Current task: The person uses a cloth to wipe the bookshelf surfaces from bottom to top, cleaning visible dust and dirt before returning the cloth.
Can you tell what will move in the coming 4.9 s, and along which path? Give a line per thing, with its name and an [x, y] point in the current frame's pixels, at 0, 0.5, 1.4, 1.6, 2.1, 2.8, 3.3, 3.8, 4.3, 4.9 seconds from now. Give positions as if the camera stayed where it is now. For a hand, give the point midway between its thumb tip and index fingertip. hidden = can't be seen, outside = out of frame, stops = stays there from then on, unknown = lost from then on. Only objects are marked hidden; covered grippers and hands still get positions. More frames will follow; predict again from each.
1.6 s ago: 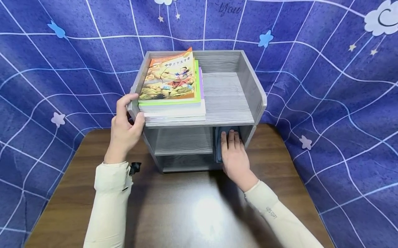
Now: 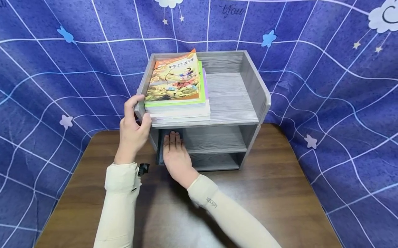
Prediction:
dark blue-gray folded cloth: [168, 143] [171, 144] [211, 142] [216, 141] [233, 140] [230, 140] [203, 141] [161, 141] [158, 141] [154, 139]
right hand: [163, 143] [168, 142] [209, 140] [216, 139] [228, 139] [226, 144] [199, 143] [160, 142] [156, 140] [151, 137]

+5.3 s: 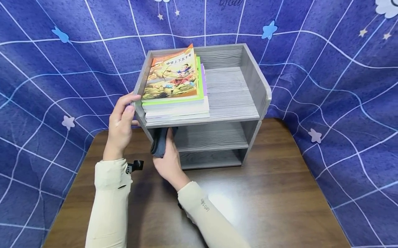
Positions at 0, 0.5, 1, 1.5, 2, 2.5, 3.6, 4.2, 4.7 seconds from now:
dark blue-gray folded cloth: [160, 141] [157, 140] [152, 139] [160, 142] [157, 141] [151, 139] [165, 138] stops
right hand: [158, 140] [155, 139] [147, 140] [157, 141] [155, 141] [148, 139] [164, 130] [162, 125] [162, 125]

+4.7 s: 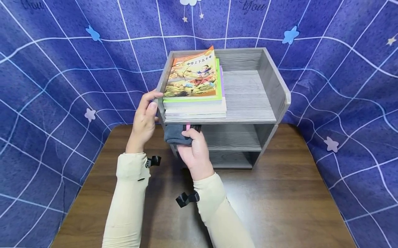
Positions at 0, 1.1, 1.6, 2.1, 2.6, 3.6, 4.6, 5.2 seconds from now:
dark blue-gray folded cloth: [179, 134] [198, 134] [246, 134] [252, 134] [201, 135] [193, 133] [255, 137] [227, 136]
right hand: [180, 122] [201, 127] [247, 127] [251, 125] [202, 130] [197, 128] [256, 129] [223, 140]

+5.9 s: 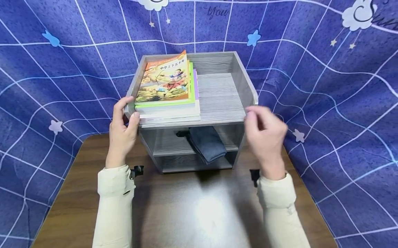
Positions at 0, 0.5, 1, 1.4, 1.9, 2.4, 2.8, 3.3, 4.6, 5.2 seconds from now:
dark blue-gray folded cloth: [206, 143] [206, 143] [206, 143] [204, 136] [221, 136] [240, 132] [242, 132] [241, 133] [240, 132] [238, 135]
right hand: [239, 111] [241, 89] stops

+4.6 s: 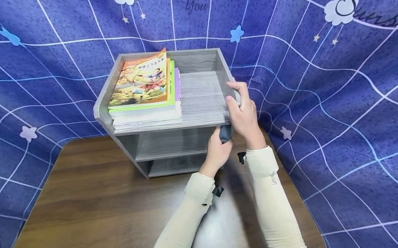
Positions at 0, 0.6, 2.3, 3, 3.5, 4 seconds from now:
dark blue-gray folded cloth: [225, 133] [224, 136] [203, 97] [203, 99] [199, 103] [199, 103]
left hand: [225, 132] [218, 135] [203, 114] [204, 104] [109, 92] [105, 104]

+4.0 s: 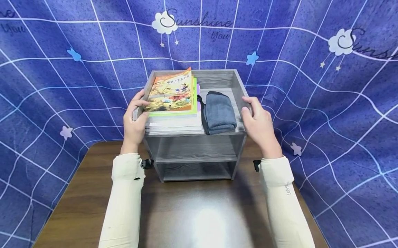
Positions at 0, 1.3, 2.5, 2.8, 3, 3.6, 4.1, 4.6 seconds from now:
dark blue-gray folded cloth: [219, 112] [210, 70] [210, 99] [214, 111] [215, 117] [213, 118] [212, 86] [219, 90]
right hand: [239, 103] [207, 80] [201, 106] [202, 120] [202, 127] [210, 122] [208, 86] [214, 94]

